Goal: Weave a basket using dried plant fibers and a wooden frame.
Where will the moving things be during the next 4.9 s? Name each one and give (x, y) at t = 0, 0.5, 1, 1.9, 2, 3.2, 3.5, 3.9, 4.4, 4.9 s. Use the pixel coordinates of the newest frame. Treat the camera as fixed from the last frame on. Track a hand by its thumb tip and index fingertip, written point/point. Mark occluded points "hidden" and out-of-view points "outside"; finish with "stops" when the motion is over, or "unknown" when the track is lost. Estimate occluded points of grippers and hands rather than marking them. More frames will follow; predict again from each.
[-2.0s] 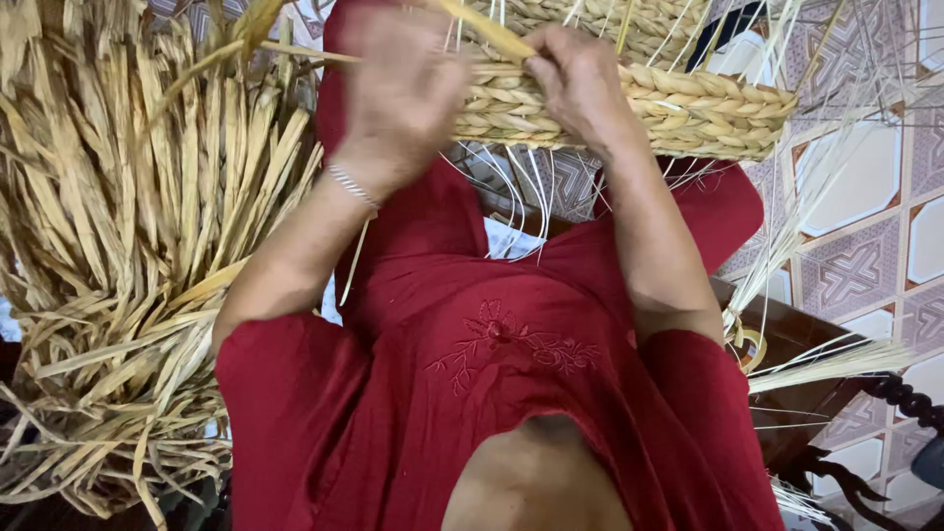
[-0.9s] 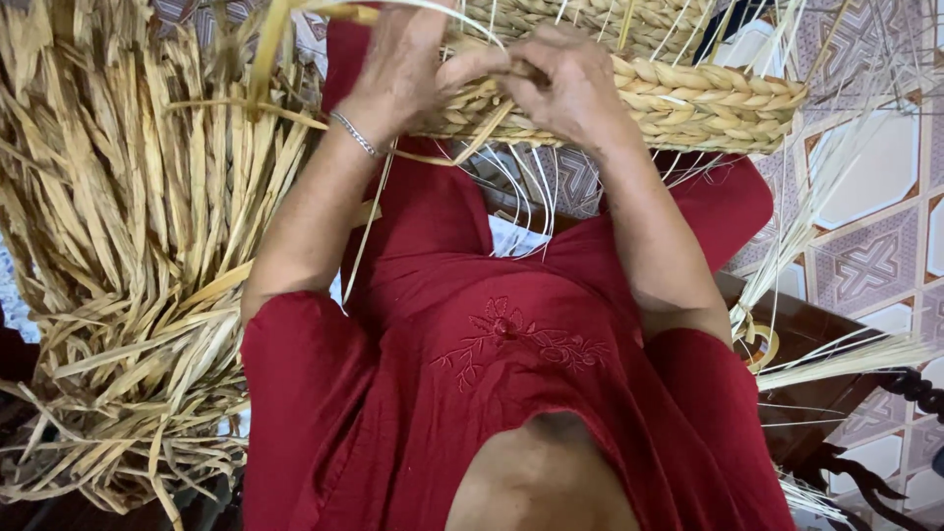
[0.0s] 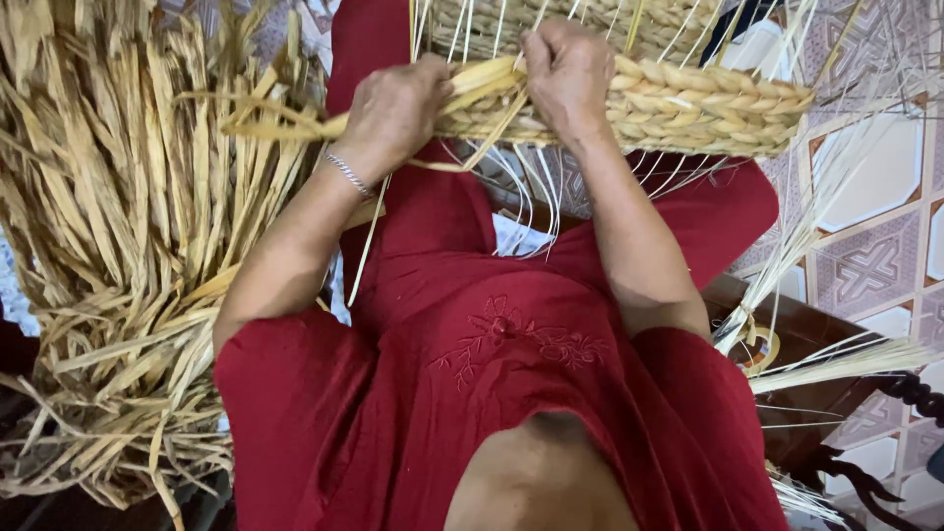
partly woven basket: (617, 100) (625, 89) (616, 97) (616, 94) (615, 94) (590, 98) (579, 86) (598, 94) (603, 87) (600, 96)
dried plant fiber weaving strands: (457, 86) (416, 71) (421, 10) (400, 8) (397, 59) (341, 70) (407, 64) (376, 43) (389, 29) outside
left hand: (450, 81)/(443, 82) (476, 147)/(453, 79) (372, 6)/outside (446, 59)/(477, 68) (460, 70)/(479, 54) (428, 83)/(415, 51) (412, 75)/(395, 54) (330, 43)/(309, 41) (415, 136)/(397, 111) (412, 51)/(427, 26)
right hand: (528, 28)/(538, 46) (530, 26)/(524, 24) (510, 55)/(520, 49) (505, 38)/(506, 21) (501, 39)/(499, 38) (407, 3)/outside outside (494, 25)/outside (485, 20)/(480, 18) (483, 47)/(482, 40)

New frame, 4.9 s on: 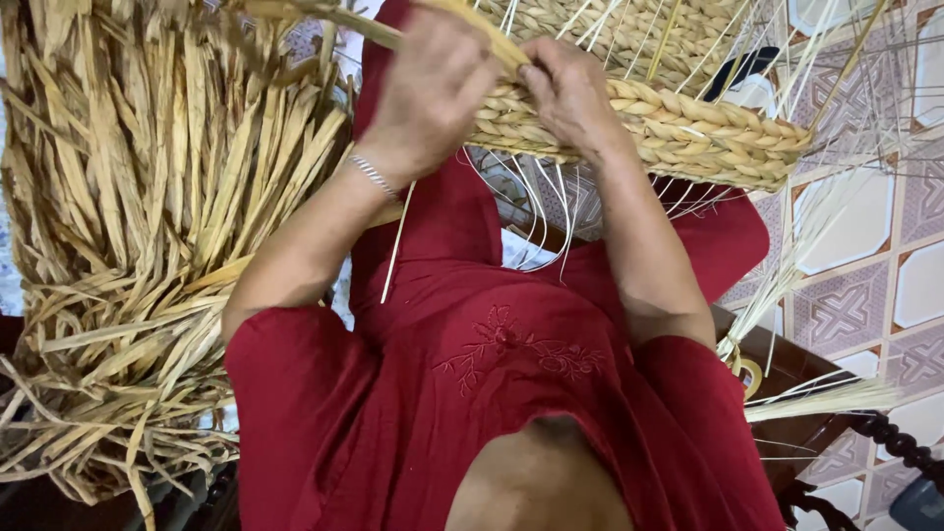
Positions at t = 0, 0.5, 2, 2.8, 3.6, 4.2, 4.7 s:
dried plant fiber weaving strands: (465, 18) (502, 24) (372, 49) (401, 55) (433, 19) (333, 32) (393, 77)
left hand: (457, 65)/(475, 42) (489, 38)/(484, 32) (448, 87)/(445, 82) unknown
right hand: (520, 68)/(519, 61) (527, 62)/(522, 63) (493, 92)/(483, 62) (501, 69)/(503, 73) (502, 62)/(494, 61) (491, 79)/(487, 81) (501, 54)/(498, 67)

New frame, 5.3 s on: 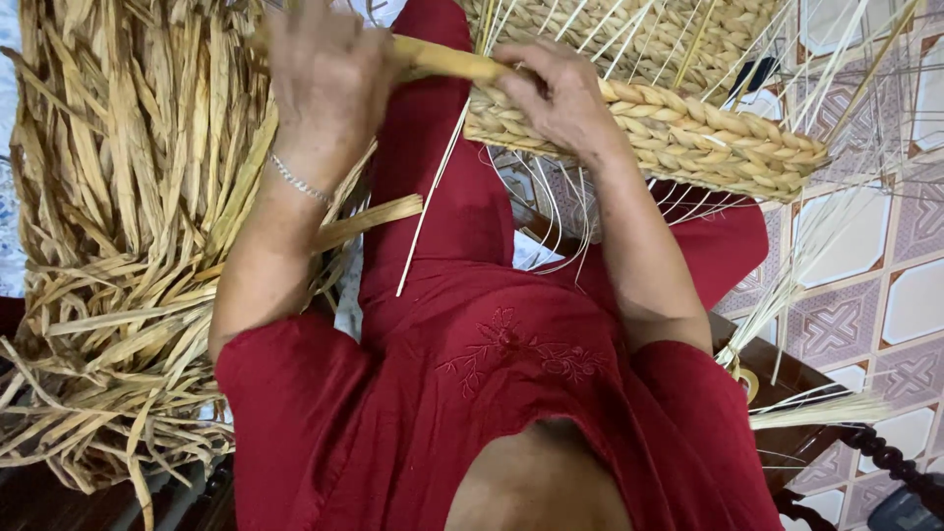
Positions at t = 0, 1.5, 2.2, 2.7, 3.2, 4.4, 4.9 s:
partly woven basket: (643, 130) (645, 136) (638, 131) (640, 131) (634, 131) (636, 125) (627, 117)
dried plant fiber weaving strands: (420, 56) (486, 28) (461, 61) (460, 66) (439, 59) (440, 26) (380, 70)
left hand: (421, 70)/(396, 70) (474, 30)/(483, 27) (456, 24)/(450, 12) (437, 14)/(442, 47) (417, 19)/(405, 29) unknown
right hand: (504, 76)/(499, 64) (466, 66)/(489, 74) (503, 26)/outside outside (490, 61)/(500, 25) (477, 52)/(491, 51) (462, 61)/(490, 39)

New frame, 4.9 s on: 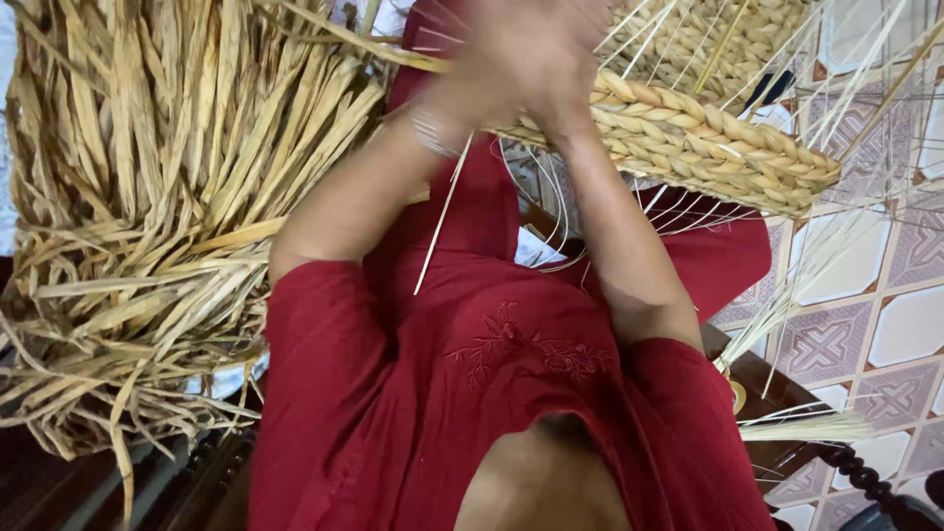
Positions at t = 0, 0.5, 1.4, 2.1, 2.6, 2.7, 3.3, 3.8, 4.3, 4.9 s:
partly woven basket: (658, 130) (657, 134) (654, 137) (659, 138) (657, 140) (658, 140) (663, 146) (654, 146) (646, 138) (632, 154)
dried plant fiber weaving strands: (413, 59) (627, 21) (639, 28) (564, 8) outside outside (505, 4) outside outside (555, 9)
left hand: (649, 17)/outside (480, 95)/(483, 97) (468, 32)/(470, 31) (520, 54)/(518, 30) (518, 27)/(527, 32) (518, 26)/(523, 22) (512, 22)/(514, 37) (505, 22)/(514, 29) outside/(497, 10) (490, 18)/(492, 17)
right hand: (495, 57)/(525, 37) (542, 18)/(536, 58) (540, 22)/(533, 71) (548, 21)/(540, 15) (527, 24)/outside (528, 24)/outside (628, 111)/(664, 47) (828, 192)/(868, 194) (805, 201)/(820, 193) (751, 215)/(776, 219)

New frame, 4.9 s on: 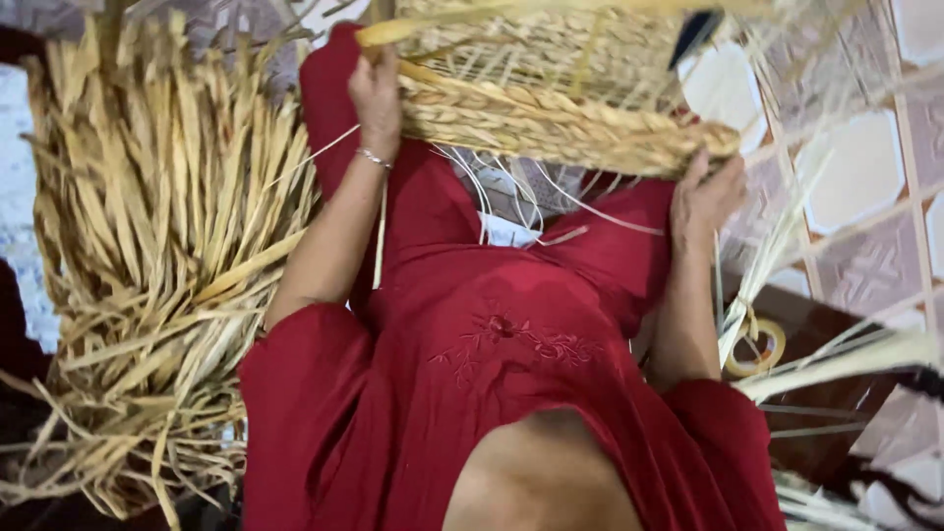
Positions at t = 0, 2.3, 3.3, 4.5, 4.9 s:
partly woven basket: (561, 125) (558, 103) (566, 103) (579, 104) (583, 101)
dried plant fiber weaving strands: (443, 21) (473, 46) (433, 42) (467, 66) (477, 37)
left hand: (386, 48)/(392, 46) (411, 67)/(415, 44) (410, 66)/(410, 68) (438, 44)/(451, 29) (436, 51)/(452, 28)
right hand: (703, 148)/(733, 144) (500, 34)/(527, 31) (454, 28)/(456, 17) (487, 79)/(475, 30) (490, 33)/(493, 28)

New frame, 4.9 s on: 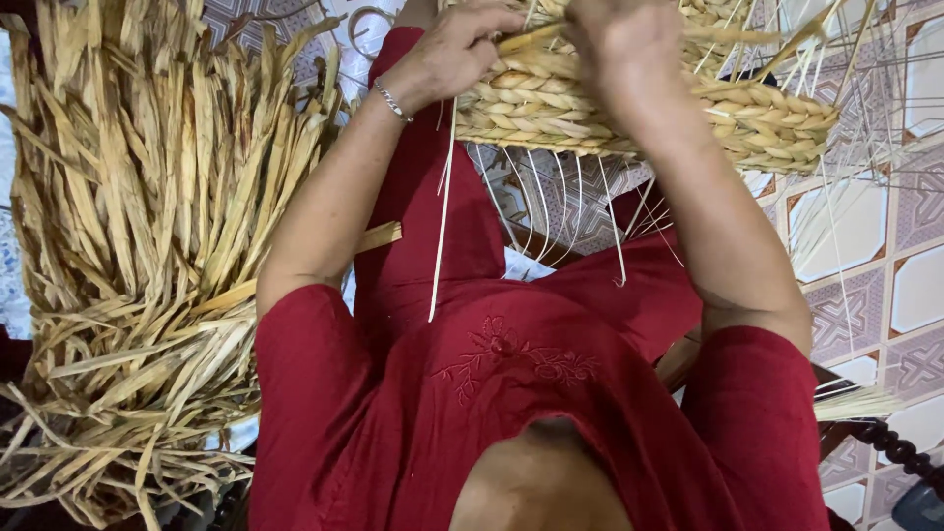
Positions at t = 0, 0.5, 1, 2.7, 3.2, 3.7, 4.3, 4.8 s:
partly woven basket: (642, 112) (635, 110) (644, 114) (656, 142) (646, 112) (634, 79) (637, 134) (624, 141)
dried plant fiber weaving strands: (546, 35) (583, 87) (552, 83) (607, 123) (589, 110) (569, 96) (562, 133) (551, 133)
left hand: (495, 46)/(516, 23) (517, 40)/(507, 38) (501, 33)/(500, 30) outside unknown
right hand: (566, 33)/(571, 29) (567, 34)/(576, 38) (555, 66)/(593, 65) unknown

